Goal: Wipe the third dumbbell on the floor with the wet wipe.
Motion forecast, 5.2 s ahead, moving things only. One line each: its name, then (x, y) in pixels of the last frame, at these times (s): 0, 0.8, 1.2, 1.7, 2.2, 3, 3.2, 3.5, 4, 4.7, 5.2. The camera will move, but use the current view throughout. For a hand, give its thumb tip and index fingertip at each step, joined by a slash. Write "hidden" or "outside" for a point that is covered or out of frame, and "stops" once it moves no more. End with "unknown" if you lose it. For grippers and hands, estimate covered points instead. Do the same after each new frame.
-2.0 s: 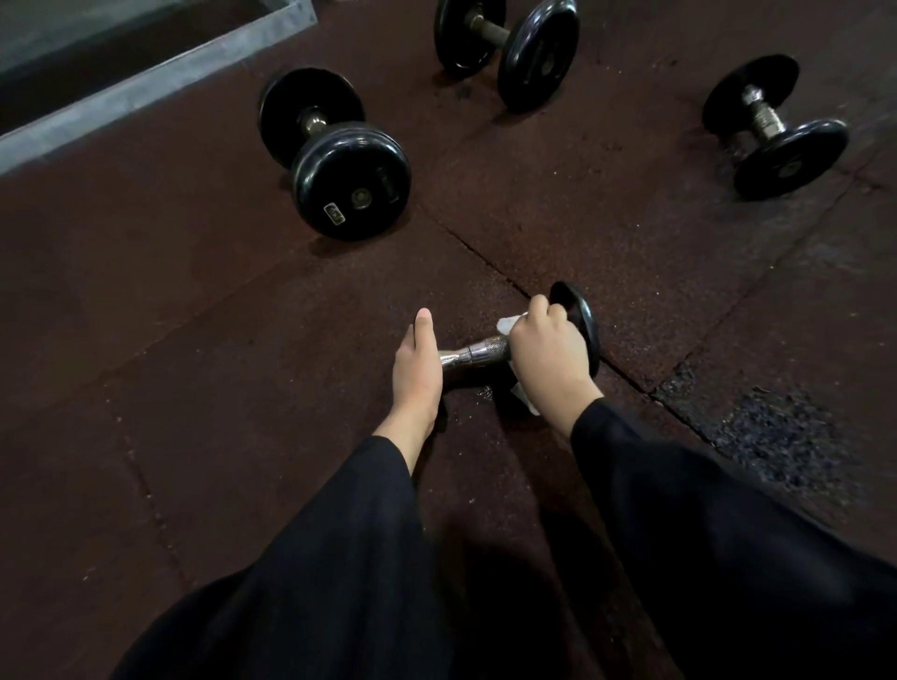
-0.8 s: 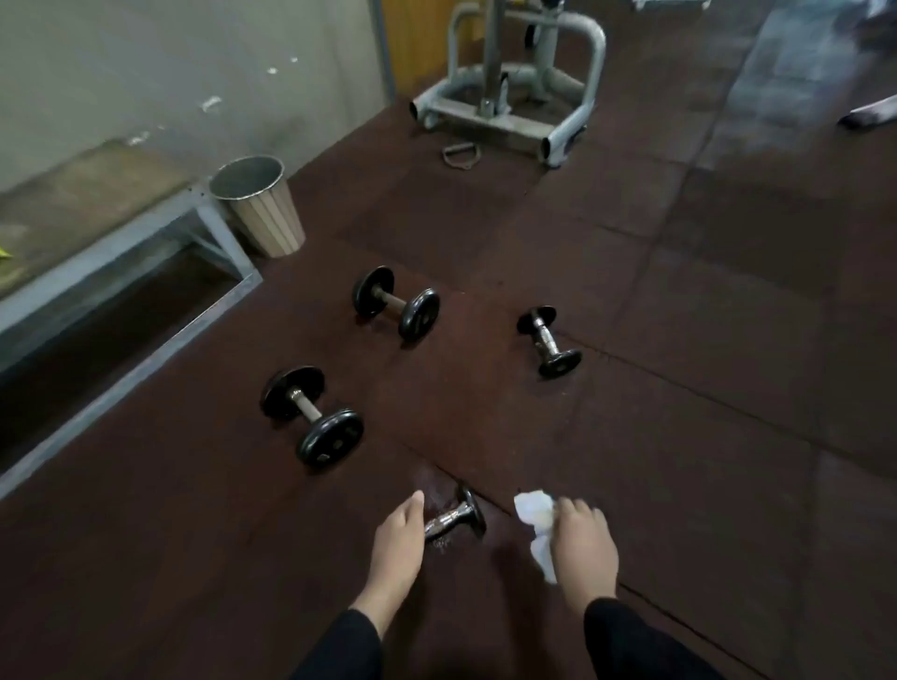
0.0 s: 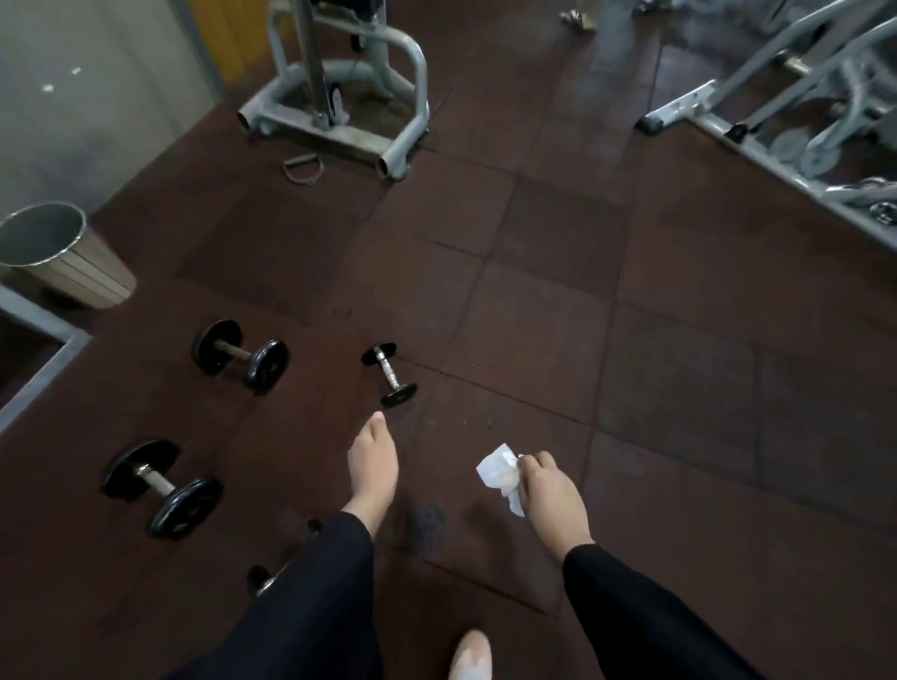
white wet wipe: (502, 475) (455, 243) (401, 245) (370, 283) (386, 353) (396, 389) (395, 393) (395, 389) (397, 389) (394, 389) (389, 388)
left hand: (374, 411)/(375, 413) (366, 250)/(382, 255) (355, 278)/(352, 293) (357, 318)/(348, 331) (389, 373)/(385, 384) (383, 399)/(375, 405) stops
right hand: (526, 484)/(524, 484) (469, 230)/(463, 234) (413, 233)/(405, 236) (367, 267)/(364, 275) (384, 343)/(382, 348) (400, 383)/(398, 392) (404, 389)/(400, 391) (401, 384)/(397, 389) (397, 384)/(394, 388) (402, 382)/(393, 387) (402, 379)/(397, 379)

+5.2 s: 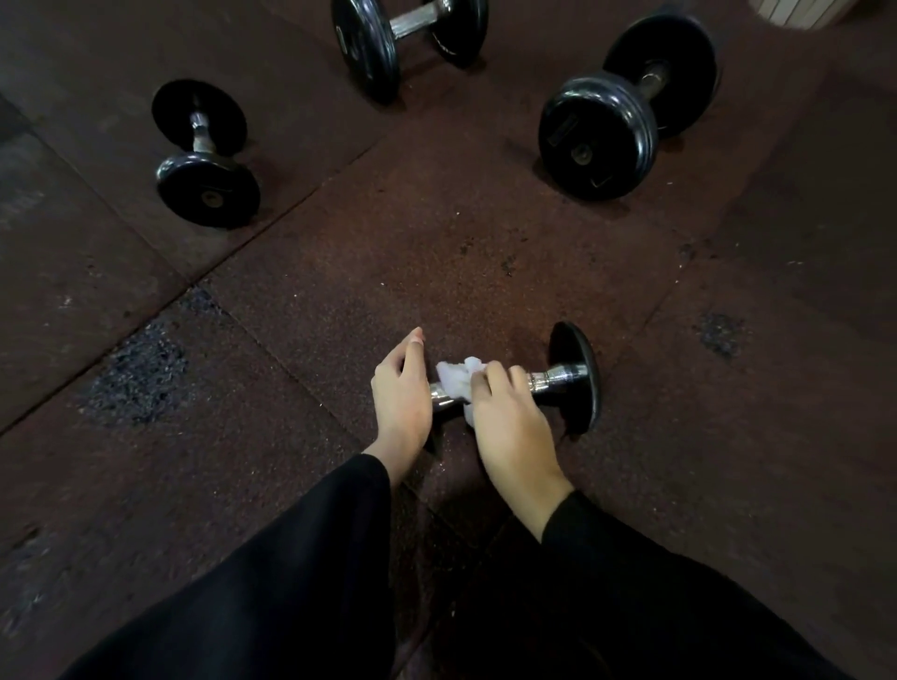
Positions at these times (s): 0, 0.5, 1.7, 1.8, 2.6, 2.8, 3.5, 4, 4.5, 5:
white wet wipe: (460, 381) (518, 363) (440, 390) (442, 387) (448, 384) (442, 378) (456, 383) (444, 378) (445, 378) (446, 387)
right hand: (480, 427)/(482, 411) (534, 386)/(538, 390) (450, 403)/(445, 388) (459, 425)/(451, 417) (458, 430)/(445, 404) (451, 429)/(441, 405) (473, 414)/(469, 399) (460, 369)/(454, 370) (461, 371)/(458, 374) (452, 426)/(444, 421)

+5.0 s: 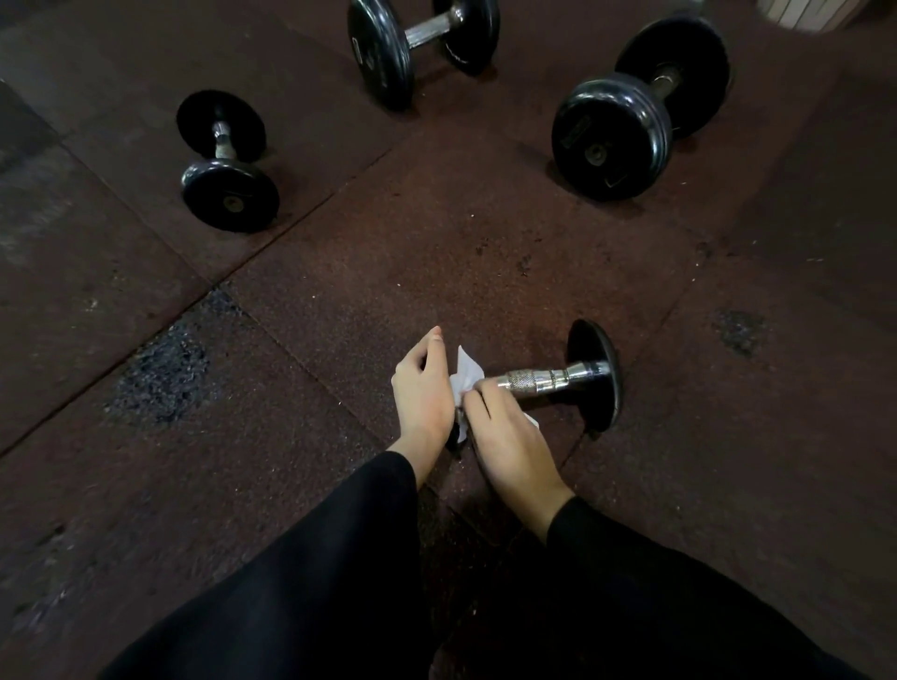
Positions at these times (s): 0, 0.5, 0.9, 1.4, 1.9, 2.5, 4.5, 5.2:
white wet wipe: (465, 383) (486, 387) (495, 385) (511, 377) (535, 367) (540, 363) (447, 373) (470, 372)
small black dumbbell with chrome handle: (520, 383) (522, 380) (520, 381) (518, 384) (518, 382) (522, 384) (501, 369) (503, 372)
left hand: (435, 336)/(440, 326) (436, 331)/(441, 326) (437, 331)/(439, 325) (437, 330)/(439, 324) (438, 332)/(439, 323) (462, 371)/(427, 341) (427, 329)/(430, 345) (422, 337)/(425, 344)
right hand: (471, 422)/(464, 416) (507, 426)/(501, 422) (517, 429)/(513, 382) (521, 408)/(534, 360) (554, 401)/(555, 405) (554, 386)/(571, 360) (452, 393)/(441, 383) (488, 423)/(480, 385)

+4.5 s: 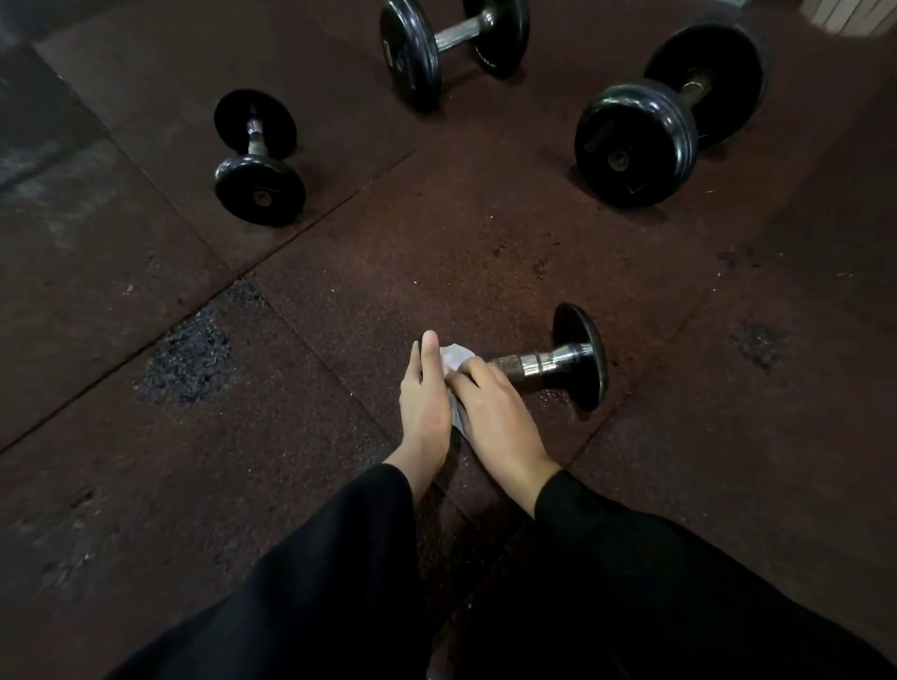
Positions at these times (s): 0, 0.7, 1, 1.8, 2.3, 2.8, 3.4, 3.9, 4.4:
white wet wipe: (455, 370) (479, 371) (488, 375) (516, 374) (528, 371) (544, 359) (537, 353) (534, 347) (513, 355)
left hand: (437, 325)/(442, 342) (432, 333)/(436, 341) (432, 333)/(434, 338) (430, 335)/(425, 338) (431, 339)/(425, 340) (430, 333)/(426, 340) (443, 338)/(405, 322) (448, 387)/(416, 333) (426, 362)/(427, 384)
right hand: (460, 390)/(449, 380) (494, 422)/(488, 384) (501, 410)/(499, 375) (495, 374)/(499, 354) (542, 370)/(554, 345) (546, 386)/(568, 351) (521, 380)/(554, 350) (513, 396)/(557, 339) (536, 364)/(537, 342)

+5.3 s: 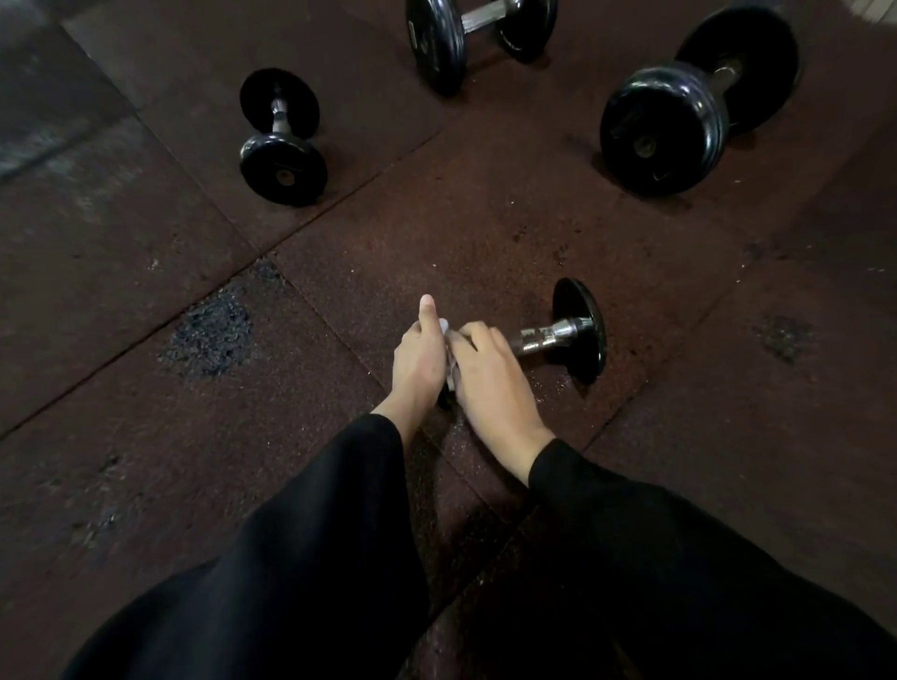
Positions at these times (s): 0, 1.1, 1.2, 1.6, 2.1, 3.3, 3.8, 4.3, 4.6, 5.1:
white wet wipe: (448, 351) (456, 345) (458, 348) (460, 348) (463, 356) (470, 360) (456, 353) (502, 360) (503, 354) (513, 345)
left hand: (426, 294)/(451, 323) (426, 297)/(437, 320) (426, 298)/(437, 321) (426, 299)/(434, 320) (428, 300)/(431, 316) (428, 299)/(435, 319) stops
right hand: (455, 355)/(448, 334) (459, 369)/(445, 343) (460, 376)/(446, 349) (464, 388)/(452, 362) (468, 403)/(460, 395) (488, 366)/(478, 357) (477, 350)/(467, 344) (524, 376)/(517, 359) (523, 368)/(516, 344) (543, 361)/(532, 346)

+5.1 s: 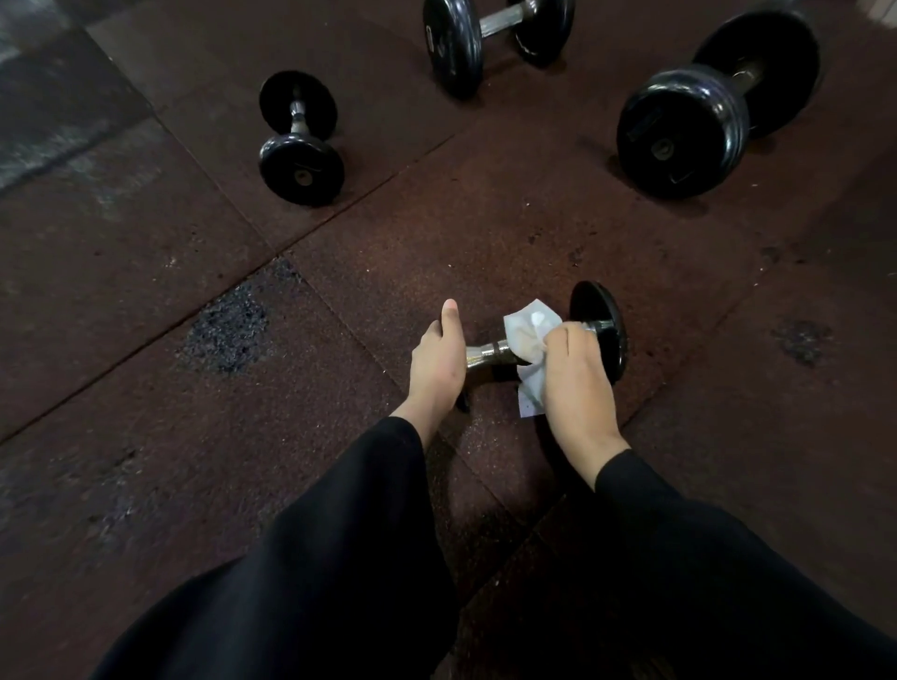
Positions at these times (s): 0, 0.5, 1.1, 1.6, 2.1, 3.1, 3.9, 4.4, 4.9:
white wet wipe: (531, 345) (536, 347) (540, 345) (530, 347) (534, 344) (541, 363) (565, 331) (558, 337) (552, 335)
right hand: (562, 362)/(550, 346) (566, 358)/(551, 357) (572, 367)/(561, 353) (548, 401)/(555, 355) (539, 388)/(548, 343) (559, 325)/(565, 318) (562, 391)/(569, 381) (572, 384)/(569, 367) (556, 374)/(561, 340)

